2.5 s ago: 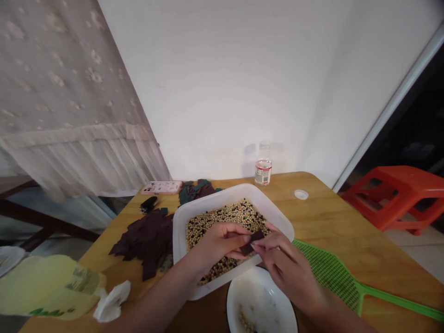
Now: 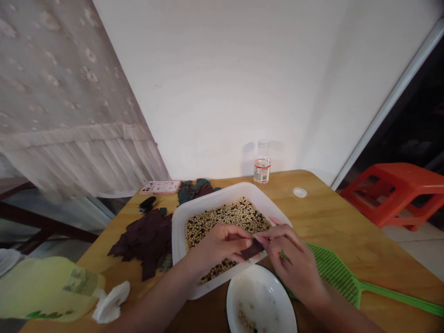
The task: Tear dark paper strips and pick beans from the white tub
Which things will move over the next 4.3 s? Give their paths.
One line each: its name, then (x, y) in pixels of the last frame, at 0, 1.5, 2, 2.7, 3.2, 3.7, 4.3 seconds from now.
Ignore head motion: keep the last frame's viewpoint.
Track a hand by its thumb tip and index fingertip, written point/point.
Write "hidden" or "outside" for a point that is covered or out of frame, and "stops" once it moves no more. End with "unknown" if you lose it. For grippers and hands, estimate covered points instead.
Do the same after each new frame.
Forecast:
right hand: (267, 239)/(267, 258) (265, 241)/(274, 265) (263, 240)/(270, 258) (264, 238)/(271, 255) (266, 238)/(275, 258) (267, 239)/(272, 258) (267, 238)/(271, 257)

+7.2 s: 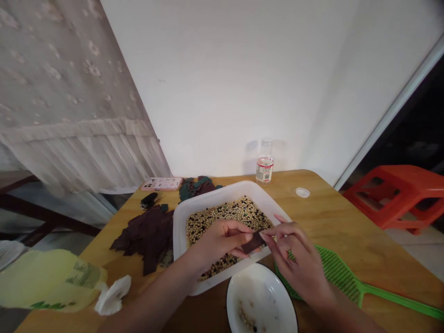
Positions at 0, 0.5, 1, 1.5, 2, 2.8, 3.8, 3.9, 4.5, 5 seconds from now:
left hand: (258, 236)/(255, 236) (257, 236)/(254, 236) (254, 228)/(252, 228) (256, 235)/(255, 234) (255, 234)/(254, 233) (254, 232)/(253, 232) (254, 230)/(253, 230) (256, 232)/(255, 233) (259, 237)/(257, 237) (259, 236)/(256, 237)

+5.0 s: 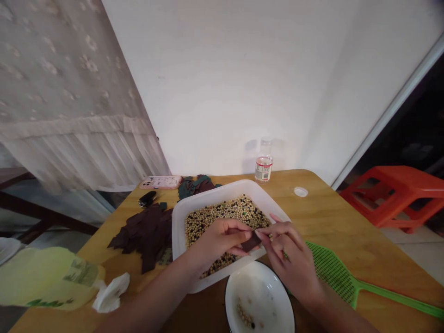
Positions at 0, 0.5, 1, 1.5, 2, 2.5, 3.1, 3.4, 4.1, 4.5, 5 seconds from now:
dark brown paper strip: (251, 241) (252, 239) (252, 241) (251, 236) (254, 237) (257, 237) (257, 237) (257, 233) stops
right hand: (265, 235)/(272, 257) (266, 234)/(274, 256) (266, 235)/(270, 246) (268, 236)/(265, 238) (269, 240)/(266, 247) (270, 236)/(269, 242) (266, 232)/(267, 230) (263, 239)/(273, 257) (260, 247)/(265, 264) stops

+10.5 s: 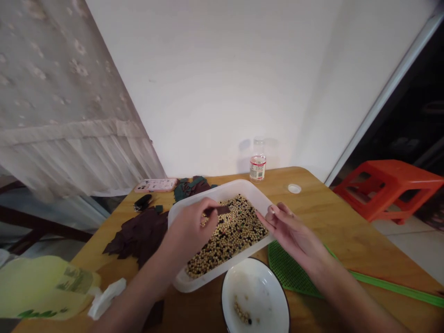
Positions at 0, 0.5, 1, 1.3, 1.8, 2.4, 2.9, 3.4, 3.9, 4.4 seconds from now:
left hand: (218, 213)/(220, 212) (157, 211)/(153, 214) (162, 206)/(160, 205) (167, 203)/(167, 192) (157, 200)/(158, 192) (163, 202)/(166, 194) (165, 202)/(168, 193) (166, 203)/(169, 194) (167, 203)/(171, 194) (163, 202)/(166, 193)
right hand: (276, 210)/(280, 211) (253, 297)/(270, 275) (246, 326)/(246, 306) (250, 304)/(244, 286) (223, 282)/(221, 265) (167, 288)/(184, 279) (195, 228)/(199, 243) (223, 213)/(225, 219) (232, 204)/(233, 200) (242, 218)/(242, 210)

